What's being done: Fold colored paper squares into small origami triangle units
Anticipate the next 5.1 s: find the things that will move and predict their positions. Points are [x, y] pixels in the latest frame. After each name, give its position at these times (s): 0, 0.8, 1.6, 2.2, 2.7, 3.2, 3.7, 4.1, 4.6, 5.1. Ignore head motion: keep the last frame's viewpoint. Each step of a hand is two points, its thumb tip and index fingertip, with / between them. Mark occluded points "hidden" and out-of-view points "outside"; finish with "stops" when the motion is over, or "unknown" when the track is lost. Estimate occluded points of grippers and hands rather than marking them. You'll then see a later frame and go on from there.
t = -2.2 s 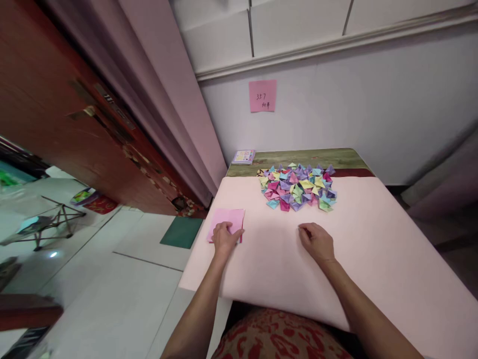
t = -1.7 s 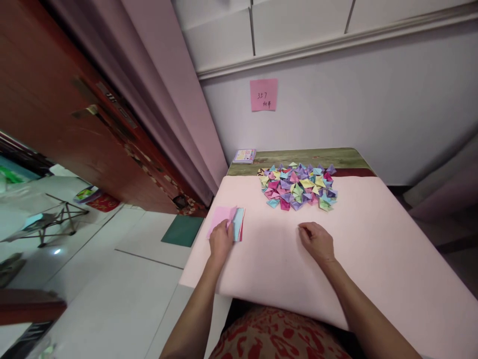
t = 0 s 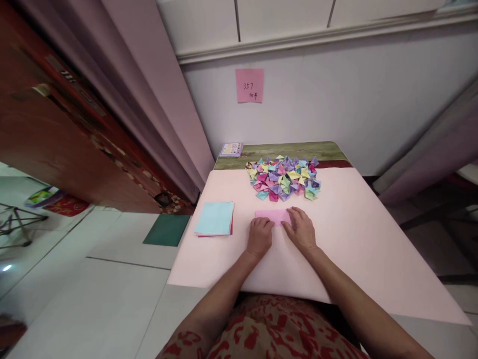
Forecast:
pink paper square: [273, 216] [278, 218] [273, 222] [270, 221] [272, 225] [274, 225] [269, 211] [273, 229] stops
left hand: [269, 229]/[275, 226] [285, 234]/[285, 225] [272, 230]/[273, 221] [277, 238]/[279, 235] [266, 227]/[262, 215] [271, 222]/[267, 220] [270, 218]/[269, 218] [265, 231]/[270, 232] [270, 238]/[271, 238] [270, 233]/[266, 225]
right hand: [285, 221]/[288, 210] [290, 218]/[295, 231] [286, 226]/[289, 230] [282, 227]/[287, 223] [287, 231]/[288, 235] [289, 226]/[290, 228] [288, 224]/[288, 221] [291, 242]/[287, 224] [283, 239]/[283, 240] [284, 234]/[286, 231]

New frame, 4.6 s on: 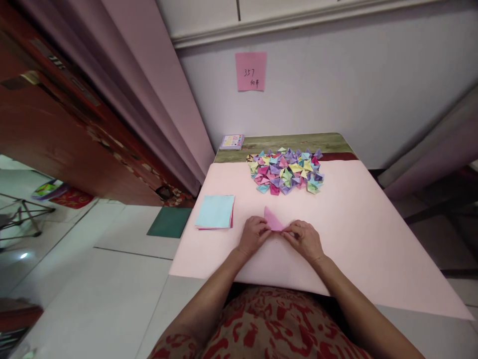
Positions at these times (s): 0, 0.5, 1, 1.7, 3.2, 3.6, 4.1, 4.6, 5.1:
pink paper square: [273, 222] [273, 221] [273, 220] [281, 222] [284, 227] [287, 229] [279, 227] [277, 222] [275, 225]
left hand: [270, 231]/[271, 232] [270, 227]/[266, 219] [271, 227]/[266, 221] [285, 231]/[281, 225] [289, 243]/[286, 233] [291, 243]/[292, 246] [271, 225]/[266, 217] [280, 236]/[285, 232] [278, 242]/[284, 234]
right hand: [284, 232]/[284, 234] [285, 228]/[287, 225] [285, 227]/[286, 225] [287, 233]/[289, 223] [287, 241]/[286, 236] [287, 235]/[284, 232] [281, 224]/[286, 229] [286, 232]/[278, 227] [283, 225]/[274, 215]

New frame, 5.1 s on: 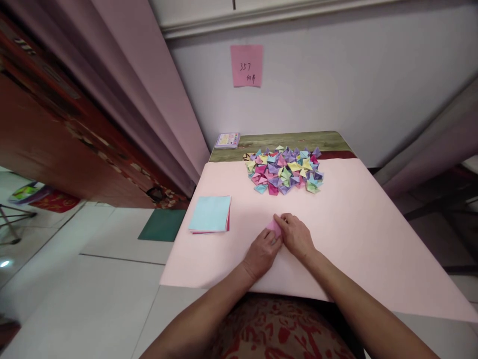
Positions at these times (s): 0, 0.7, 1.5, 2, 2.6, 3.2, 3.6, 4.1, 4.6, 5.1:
left hand: [278, 245]/[284, 237] [278, 250]/[284, 241] [271, 232]/[277, 230] [278, 233]/[278, 229] [278, 234]/[277, 237] [279, 236]/[279, 238] [279, 235]/[280, 232] [279, 236]/[283, 233] [281, 240]/[283, 238] [281, 237]/[279, 221]
right hand: [283, 227]/[274, 216] [283, 227]/[284, 217] [294, 228]/[287, 228] [288, 227]/[285, 221] [289, 228]/[285, 220] [285, 228]/[284, 219] [285, 225]/[282, 222] [284, 239]/[280, 237] [295, 234]/[295, 233] [286, 238]/[291, 234]

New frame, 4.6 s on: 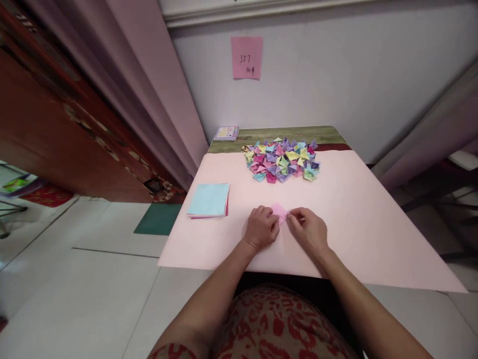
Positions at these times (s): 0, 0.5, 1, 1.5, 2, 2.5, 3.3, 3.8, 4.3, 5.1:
pink paper square: [279, 212] [277, 212] [278, 208] [275, 214] [274, 215] [273, 215] [271, 215] [274, 213] [269, 217] [280, 196]
left hand: [278, 224]/[279, 222] [277, 221]/[276, 206] [272, 212]/[272, 211] [270, 224]/[271, 225] [271, 217]/[267, 221] [270, 217]/[267, 216] [270, 233]/[276, 220] [270, 220]/[271, 223] [267, 222]/[267, 214] [282, 193]/[277, 201]
right hand: [291, 216]/[291, 217] [282, 222]/[287, 218] [283, 212]/[285, 212] [285, 222]/[279, 218] [282, 217]/[286, 223] [281, 215]/[283, 215] [276, 220]/[269, 212] [277, 215]/[278, 211] [277, 217]/[279, 217] [284, 191]/[285, 195]

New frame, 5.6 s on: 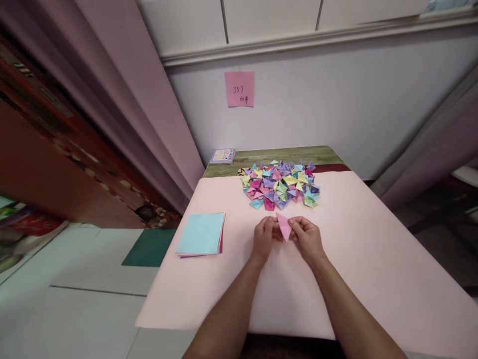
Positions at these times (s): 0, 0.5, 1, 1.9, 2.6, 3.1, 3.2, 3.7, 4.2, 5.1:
left hand: [274, 218]/[280, 226] [287, 228]/[284, 228] [288, 229]/[287, 229] [286, 228]/[286, 228] [285, 229]/[285, 226] [277, 227]/[276, 230] [276, 228]/[276, 231] [279, 228]/[281, 222] [280, 226]/[283, 220] [290, 231]/[284, 231]

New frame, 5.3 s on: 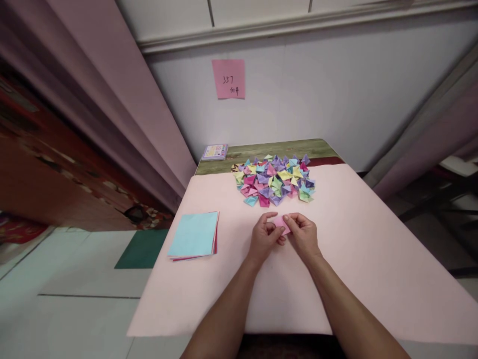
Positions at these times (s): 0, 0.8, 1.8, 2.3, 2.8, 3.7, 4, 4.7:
left hand: [285, 228]/[278, 216] [276, 225]/[274, 218] [274, 220]/[270, 217] [276, 222]/[273, 217] [277, 224]/[272, 222] stops
right hand: [285, 217]/[285, 220] [284, 225]/[281, 217] stops

